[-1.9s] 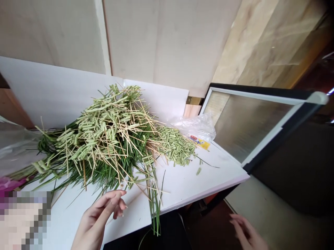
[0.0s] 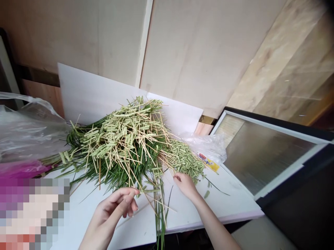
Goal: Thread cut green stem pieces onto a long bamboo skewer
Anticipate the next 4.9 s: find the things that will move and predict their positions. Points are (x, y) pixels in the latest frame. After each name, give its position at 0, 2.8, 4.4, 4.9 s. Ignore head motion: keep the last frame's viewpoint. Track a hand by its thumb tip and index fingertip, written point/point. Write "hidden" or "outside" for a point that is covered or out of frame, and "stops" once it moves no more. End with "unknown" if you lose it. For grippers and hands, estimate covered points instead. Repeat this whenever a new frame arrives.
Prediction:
left hand: (130, 194)/(136, 195) (132, 195)/(136, 195) (180, 175)/(185, 178) (189, 177)/(188, 176)
right hand: (173, 177)/(175, 183) (193, 198)/(195, 207) unknown

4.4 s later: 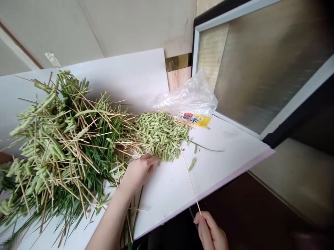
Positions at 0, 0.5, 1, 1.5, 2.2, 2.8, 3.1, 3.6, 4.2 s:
long bamboo skewer: hidden hidden (177, 189) (178, 189) (178, 189) (179, 190) (181, 188) (187, 185) (192, 185)
short green stem piece: hidden (159, 161) (157, 153) (159, 155) (159, 156) (163, 159) (174, 172) (191, 191) (194, 193)
left hand: (149, 164)/(159, 162) (157, 164)/(159, 161) (158, 156)/(158, 155) (159, 158)/(159, 158) (159, 159)/(159, 160) (163, 162)/(162, 164) (171, 176)/(172, 180) (181, 191)/(190, 190) (182, 177)/(186, 167)

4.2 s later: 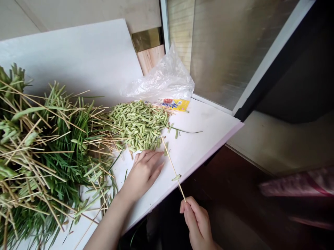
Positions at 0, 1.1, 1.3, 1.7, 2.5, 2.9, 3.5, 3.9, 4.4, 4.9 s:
long bamboo skewer: (174, 171) (167, 175) (163, 177) (158, 181) stops
short green stem piece: (176, 178) (169, 180) (166, 182) (163, 187) stops
long pale green stem piece: hidden (143, 148) (138, 149) (131, 153) (131, 151) (132, 152) (132, 152) (133, 154) (133, 154) (138, 152)
left hand: (162, 166)/(166, 155) (143, 152)/(142, 154) (137, 152)/(135, 154) (128, 154)/(129, 154) (125, 151)/(130, 150) (127, 152)/(132, 152) (127, 152)/(132, 151) (129, 153)/(132, 157) (131, 154)/(130, 158) (133, 152)/(134, 152)
right hand: (187, 203)/(183, 217) (183, 203)/(189, 221) (181, 206)/(190, 222) (181, 207)/(191, 223) (182, 207)/(192, 223) stops

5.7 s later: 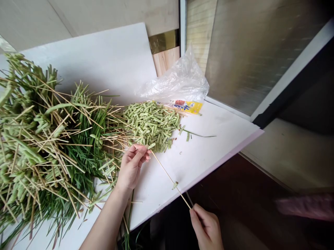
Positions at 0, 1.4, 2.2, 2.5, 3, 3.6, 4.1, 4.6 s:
long bamboo skewer: (171, 179) (174, 179) (178, 175) (178, 175) (179, 174) (180, 175) (180, 174) (172, 178)
short green stem piece: (175, 185) (177, 184) (181, 181) (181, 180) (181, 180) (182, 179) (182, 179) (175, 185)
long pale green stem piece: (150, 147) (155, 148) (176, 171) (176, 171) (177, 171) (178, 170) (178, 170) (170, 176)
pale green stem piece: hidden hidden hidden hidden hidden (160, 155) (159, 155) (151, 145)
left hand: (148, 148)/(146, 150) (153, 151)/(153, 153) (171, 165)/(170, 172) (165, 158)/(166, 146) (154, 151)/(154, 147) (154, 162)/(158, 155) (156, 159)/(155, 156) (148, 148)/(150, 147)

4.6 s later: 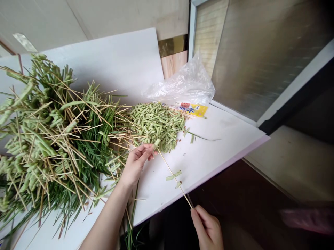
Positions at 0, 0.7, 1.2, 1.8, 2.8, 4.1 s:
long bamboo skewer: (175, 178) (175, 179) (176, 179) (181, 176) stops
short green stem piece: (178, 185) (179, 185) (180, 186) (184, 182) stops
long pale green stem piece: (174, 176) (174, 176) (175, 177) (180, 173) stops
pale green stem piece: (157, 144) (158, 146) (161, 149) (179, 168) stops
left hand: (154, 147)/(156, 147) (156, 150)/(157, 153) (159, 154)/(159, 157) (177, 169)/(177, 172) (144, 155)/(150, 150) (152, 158)/(153, 155)

